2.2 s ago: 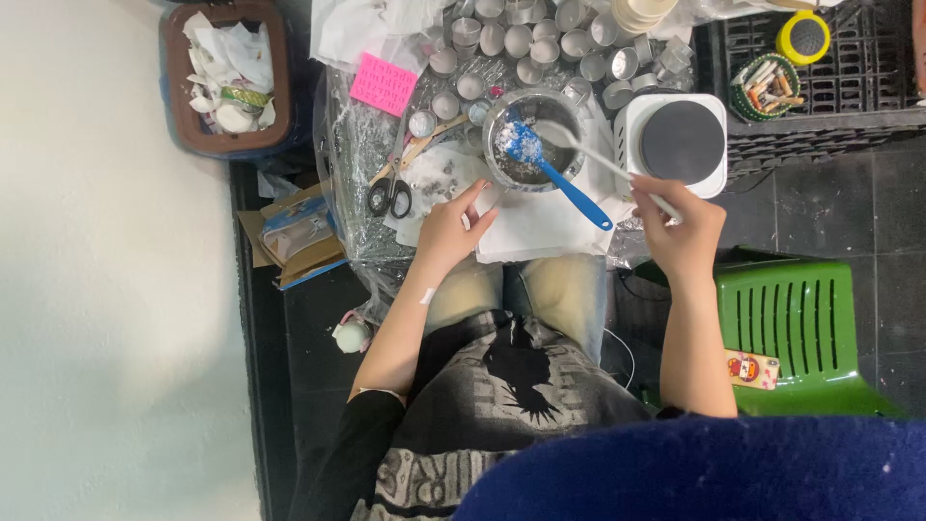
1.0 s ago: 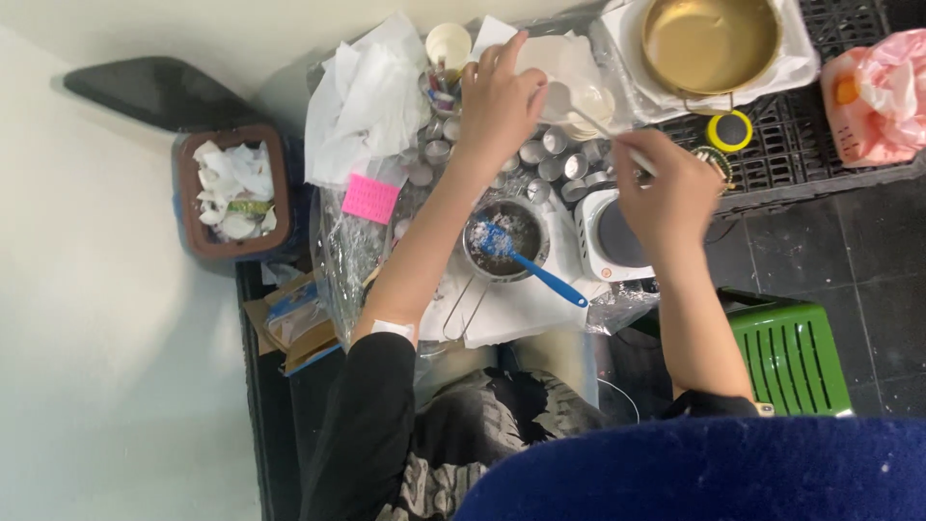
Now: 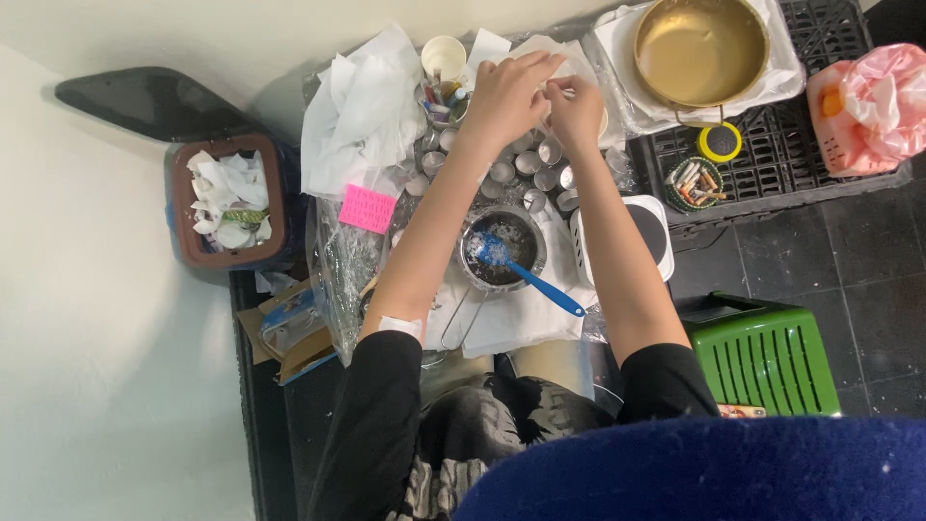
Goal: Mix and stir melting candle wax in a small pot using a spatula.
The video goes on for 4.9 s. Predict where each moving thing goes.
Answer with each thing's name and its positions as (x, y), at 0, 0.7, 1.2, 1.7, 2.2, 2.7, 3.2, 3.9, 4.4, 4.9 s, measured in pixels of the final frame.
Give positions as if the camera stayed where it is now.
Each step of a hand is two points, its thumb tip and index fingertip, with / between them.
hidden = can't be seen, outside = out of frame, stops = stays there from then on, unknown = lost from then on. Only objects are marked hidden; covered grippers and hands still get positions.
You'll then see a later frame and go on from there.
white plastic spoon: (556, 90) (564, 106) (596, 167) (574, 238) (593, 225) (596, 111) hidden hidden hidden hidden
blue silicone spatula: (528, 276) (528, 276) (528, 276) (528, 276) (528, 276) (528, 276) (528, 276) (550, 275) (562, 263) (573, 268)
small steel melting pot with wire handle: (502, 247) (502, 247) (502, 247) (525, 251) (516, 242) (515, 240) (510, 235) (529, 248) stops
clear plastic bag of wax flakes: (567, 67) (562, 91) (572, 137) (572, 137) (572, 137) (572, 137) (572, 137) (572, 137) (564, 94) (559, 70)
left hand: (538, 94)/(559, 53) (520, 89)/(526, 42) (504, 193)/(493, 151) (494, 284)/(470, 261) (496, 293)/(481, 274) (498, 294)/(487, 277) (499, 290)/(483, 274) (541, 144)/(559, 117) unknown
right hand: (550, 83)/(552, 84) (592, 117)/(587, 117) (637, 188)/(629, 187) (610, 262)/(606, 255) (620, 248)/(616, 242) (602, 122)/(610, 106) (606, 273)/(597, 250) (549, 286)/(546, 273) (553, 287)/(551, 272) (565, 283)/(562, 268)

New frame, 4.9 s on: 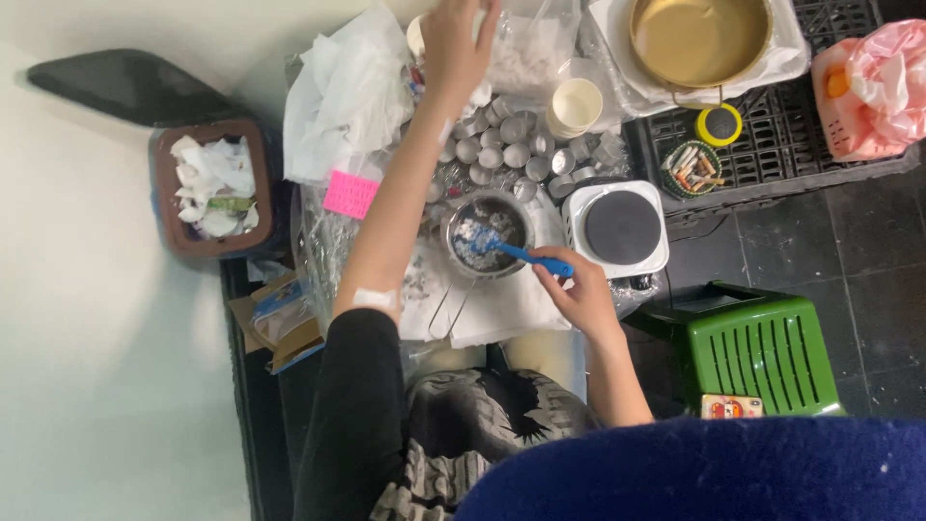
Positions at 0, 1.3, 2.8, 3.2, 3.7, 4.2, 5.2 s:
blue silicone spatula: (521, 255) (542, 234) (547, 249) (538, 238) (548, 256) (549, 242) (553, 253)
right hand: (534, 269)/(532, 254) (560, 232)/(564, 231) (579, 244)/(585, 240) (571, 251)/(571, 243) (574, 260)/(572, 257) (578, 264)/(577, 255) (579, 268)/(581, 259)

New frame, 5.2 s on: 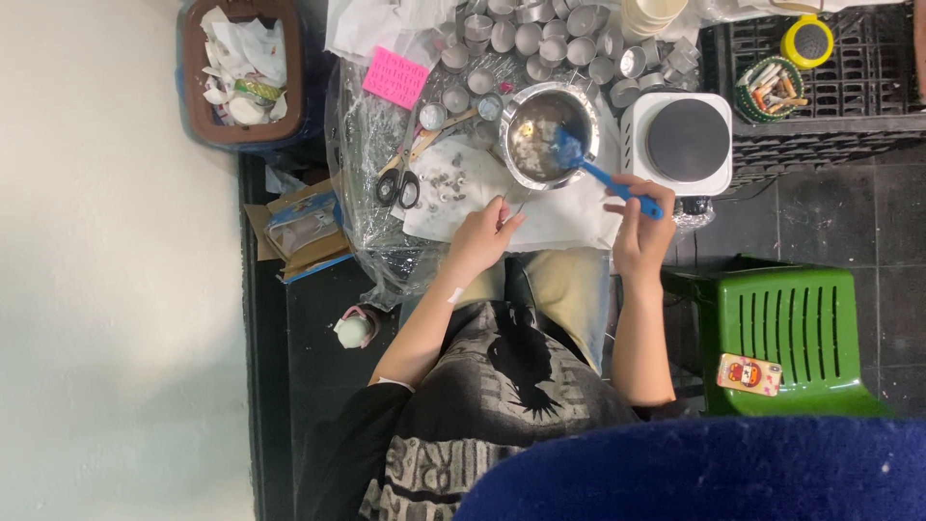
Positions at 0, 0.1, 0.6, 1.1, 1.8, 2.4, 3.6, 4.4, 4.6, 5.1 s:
blue silicone spatula: (603, 177) (597, 178) (603, 162) (584, 176) (591, 173) (610, 153) (581, 143) (582, 134) (589, 150) (599, 137)
left hand: (523, 217)/(502, 218) (523, 216)/(501, 218) (524, 216)/(501, 219) (524, 215)/(502, 219) (523, 214)/(500, 220) (521, 208)/(498, 211) (519, 197)/(501, 207) stops
right hand: (629, 196)/(633, 186) (629, 196)/(633, 188) (643, 192)/(648, 183) (625, 192)/(624, 187) (624, 190)/(624, 184) (639, 177)/(637, 168) (621, 147)/(611, 153) (624, 125)/(607, 146) (626, 128)/(612, 155) (643, 122)/(621, 147)

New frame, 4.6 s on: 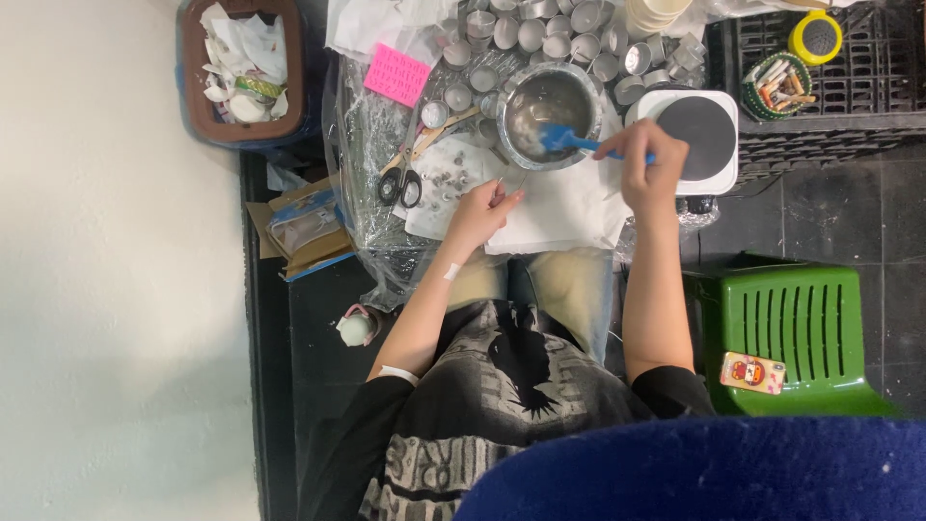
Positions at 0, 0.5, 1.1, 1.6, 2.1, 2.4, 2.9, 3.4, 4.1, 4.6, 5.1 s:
blue silicone spatula: (593, 146) (603, 134) (597, 143) (580, 136) (609, 133) (607, 150) (615, 158) (613, 139) (596, 150) (616, 155) (604, 167)
right hand: (630, 124)/(617, 151) (648, 118)/(626, 144) (638, 119)/(618, 149) (624, 122)/(605, 143) (626, 131)/(632, 135) (622, 158)/(658, 141) (634, 155)/(636, 152) (637, 154)/(646, 147) (628, 168)/(633, 165) (631, 180)/(636, 175) (627, 169)/(629, 166)

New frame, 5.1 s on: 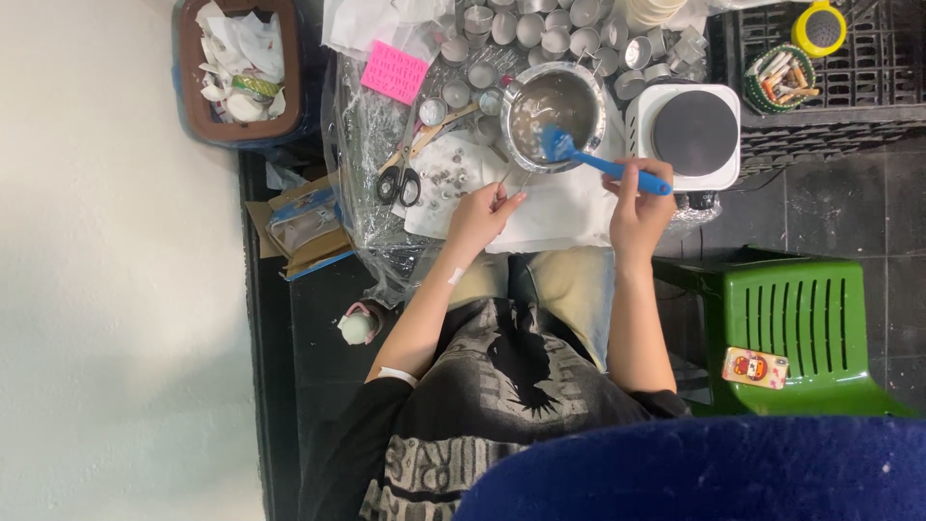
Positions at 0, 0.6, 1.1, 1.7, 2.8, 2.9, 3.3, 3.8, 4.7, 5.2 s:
blue silicone spatula: (602, 165) (607, 148) (583, 150) (592, 167) (608, 150) (606, 155) (584, 155) (638, 140) (613, 149) (599, 165)
right hand: (626, 166)/(627, 164) (623, 165)/(621, 158) (612, 161)/(609, 159) (614, 170)/(612, 169) (616, 173)/(622, 164) (615, 172)/(619, 166) (621, 167)/(617, 165) (665, 174)/(677, 166) (636, 173)/(639, 168) (641, 165)/(637, 166)

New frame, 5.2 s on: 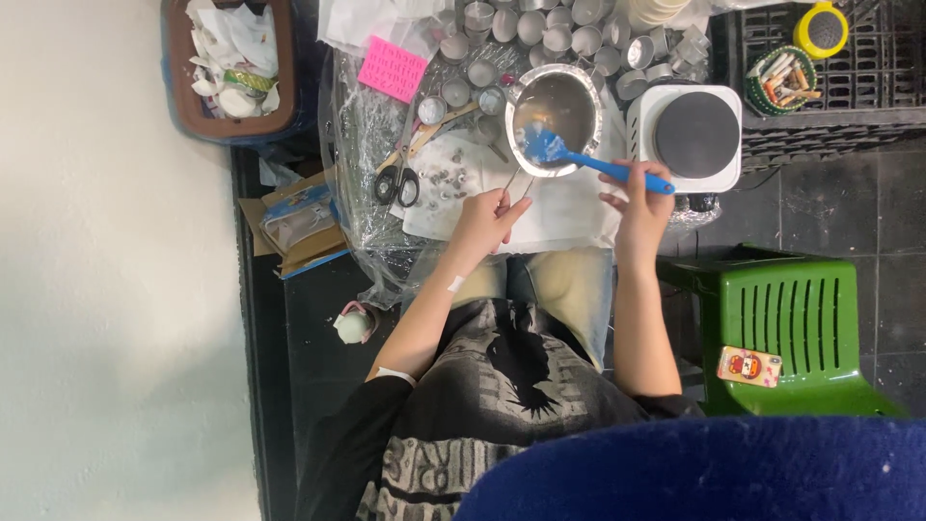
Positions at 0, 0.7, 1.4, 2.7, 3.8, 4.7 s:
blue silicone spatula: (598, 165) (644, 129) (633, 140) (627, 136) (629, 141) (594, 151)
right hand: (640, 165)/(635, 167) (697, 157)/(703, 153) (658, 171)/(664, 166) (664, 162)/(671, 156) (656, 165)/(662, 160) (642, 177)/(640, 174)

